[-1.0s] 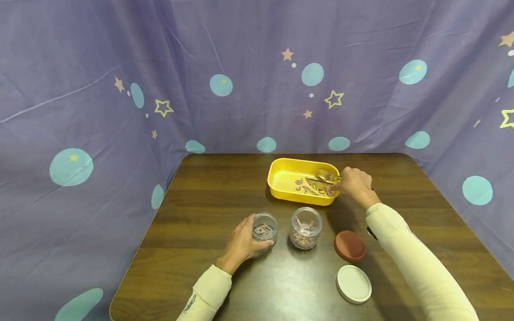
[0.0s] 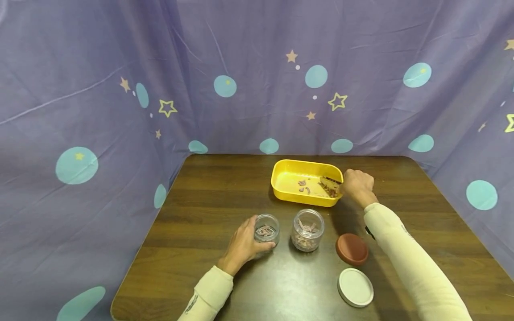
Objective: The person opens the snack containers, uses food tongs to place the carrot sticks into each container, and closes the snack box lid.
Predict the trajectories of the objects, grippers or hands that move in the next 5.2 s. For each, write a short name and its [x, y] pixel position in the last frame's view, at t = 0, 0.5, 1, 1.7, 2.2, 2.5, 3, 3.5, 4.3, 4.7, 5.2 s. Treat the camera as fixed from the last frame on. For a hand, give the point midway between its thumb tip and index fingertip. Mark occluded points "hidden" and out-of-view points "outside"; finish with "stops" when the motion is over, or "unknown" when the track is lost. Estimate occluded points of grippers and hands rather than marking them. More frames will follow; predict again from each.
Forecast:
metal food tongs: [339, 185] [342, 185] [342, 176] [311, 186] [291, 213] [295, 212] [353, 190] [384, 208] [380, 218] [382, 218] [376, 217]
left hand: [260, 230] [260, 230] [259, 230] [259, 229] [259, 228] [259, 229] [260, 228] [260, 228] [261, 229] [267, 221] [301, 221]
right hand: [338, 188] [345, 192] [337, 179] [310, 190] [293, 222] [298, 221] [348, 197] [377, 218] [373, 232] [368, 223] [341, 237]

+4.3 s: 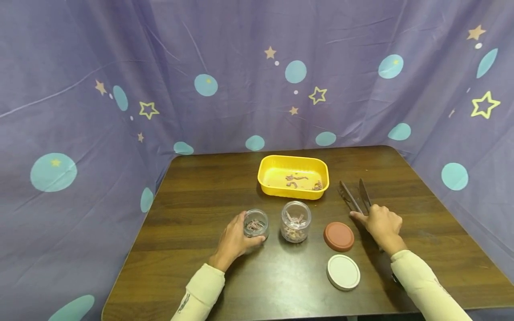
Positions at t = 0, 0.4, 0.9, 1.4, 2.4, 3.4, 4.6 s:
reddish-brown jar lid: [339, 235] [339, 235] [336, 233] [336, 226] [294, 214] stops
left hand: [249, 225] [254, 217] [287, 215] stops
right hand: [357, 220] [352, 212] [327, 227] [326, 225] [286, 216] [283, 217] [286, 214]

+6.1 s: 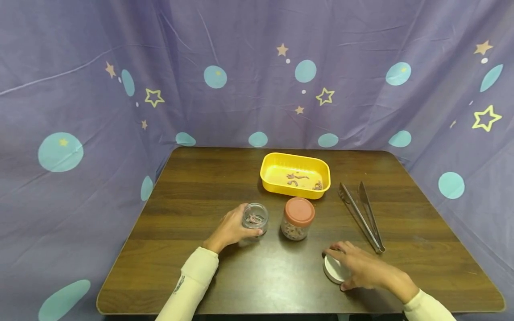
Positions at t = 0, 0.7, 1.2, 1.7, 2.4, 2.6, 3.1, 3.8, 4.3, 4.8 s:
white jar lid: [337, 267] [316, 219] [269, 208] [255, 211] [251, 216] [250, 217] [252, 218] [253, 218] [255, 218] hidden
right hand: [326, 268] [305, 221] [261, 210] [248, 215] [244, 221] [245, 224] [246, 224] stops

